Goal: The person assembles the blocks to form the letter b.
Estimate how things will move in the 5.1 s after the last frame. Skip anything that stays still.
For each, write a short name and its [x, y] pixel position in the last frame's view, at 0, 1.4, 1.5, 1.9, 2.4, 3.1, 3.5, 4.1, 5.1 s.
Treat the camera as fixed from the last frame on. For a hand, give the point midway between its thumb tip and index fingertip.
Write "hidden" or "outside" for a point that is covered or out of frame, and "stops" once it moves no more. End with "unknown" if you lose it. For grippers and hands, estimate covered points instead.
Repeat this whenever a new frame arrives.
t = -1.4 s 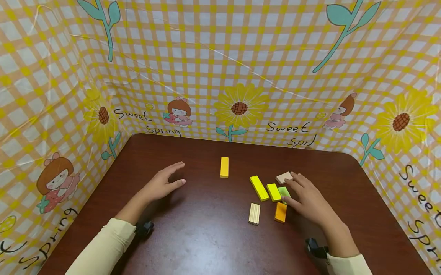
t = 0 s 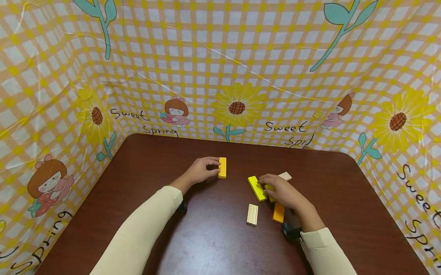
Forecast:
long yellow block: [257, 188] [256, 188] [256, 188] [257, 188] [256, 189] [255, 189] [253, 189] [248, 189] [235, 192]
right hand: [272, 186] [269, 189] [269, 189] [269, 189] [268, 190] [267, 190] [266, 190] [260, 190] [246, 193]

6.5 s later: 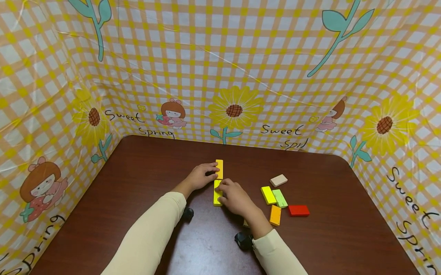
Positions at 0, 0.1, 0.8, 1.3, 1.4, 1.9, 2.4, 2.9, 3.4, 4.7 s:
striped wooden block: [245, 224] [245, 224] [245, 224] [245, 224] [245, 224] [245, 224] [245, 224] [245, 224] [255, 213] [256, 223]
right hand: [229, 194] [229, 193] [229, 192] [229, 191] [229, 191] [230, 190] [243, 192] [258, 201] [264, 212] [263, 218]

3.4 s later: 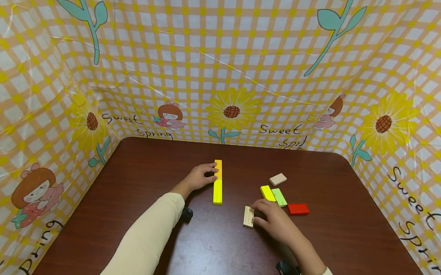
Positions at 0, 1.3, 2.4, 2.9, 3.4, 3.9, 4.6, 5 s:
striped wooden block: [249, 216] [249, 220] [238, 219] [231, 219] [225, 219] [219, 218] stops
right hand: [262, 213] [262, 219] [251, 217] [243, 217] [238, 217] [232, 216] stops

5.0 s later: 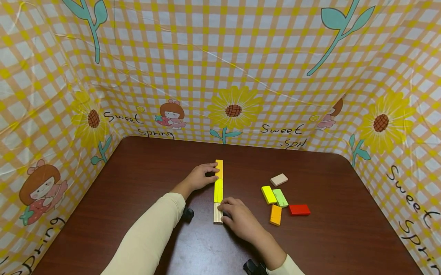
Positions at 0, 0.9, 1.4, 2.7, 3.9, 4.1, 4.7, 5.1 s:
right hand: [231, 212] [231, 211] [231, 211] [231, 211] [268, 205] [277, 206] [289, 211] [288, 215]

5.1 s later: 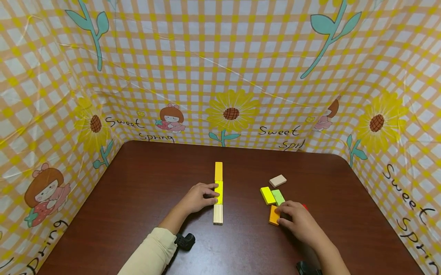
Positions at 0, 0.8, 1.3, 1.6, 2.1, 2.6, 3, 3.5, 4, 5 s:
orange block: [274, 215] [273, 218] [264, 222] [259, 226] [245, 231] [232, 235] [222, 237] [218, 234] stops
right hand: [286, 215] [284, 218] [275, 223] [270, 225] [257, 231] [244, 235] [235, 236] [231, 233] [234, 228] [278, 194]

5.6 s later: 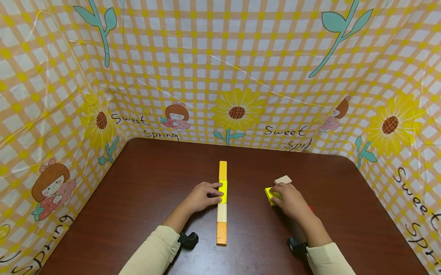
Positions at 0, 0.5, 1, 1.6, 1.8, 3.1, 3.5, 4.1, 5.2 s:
short yellow block: [272, 196] [268, 197] [265, 197] [258, 197] [256, 197] [244, 200] [240, 202] [236, 206] [236, 205]
right hand: [281, 194] [279, 195] [274, 196] [268, 196] [267, 197] [255, 199] [252, 201] [249, 203] [254, 196]

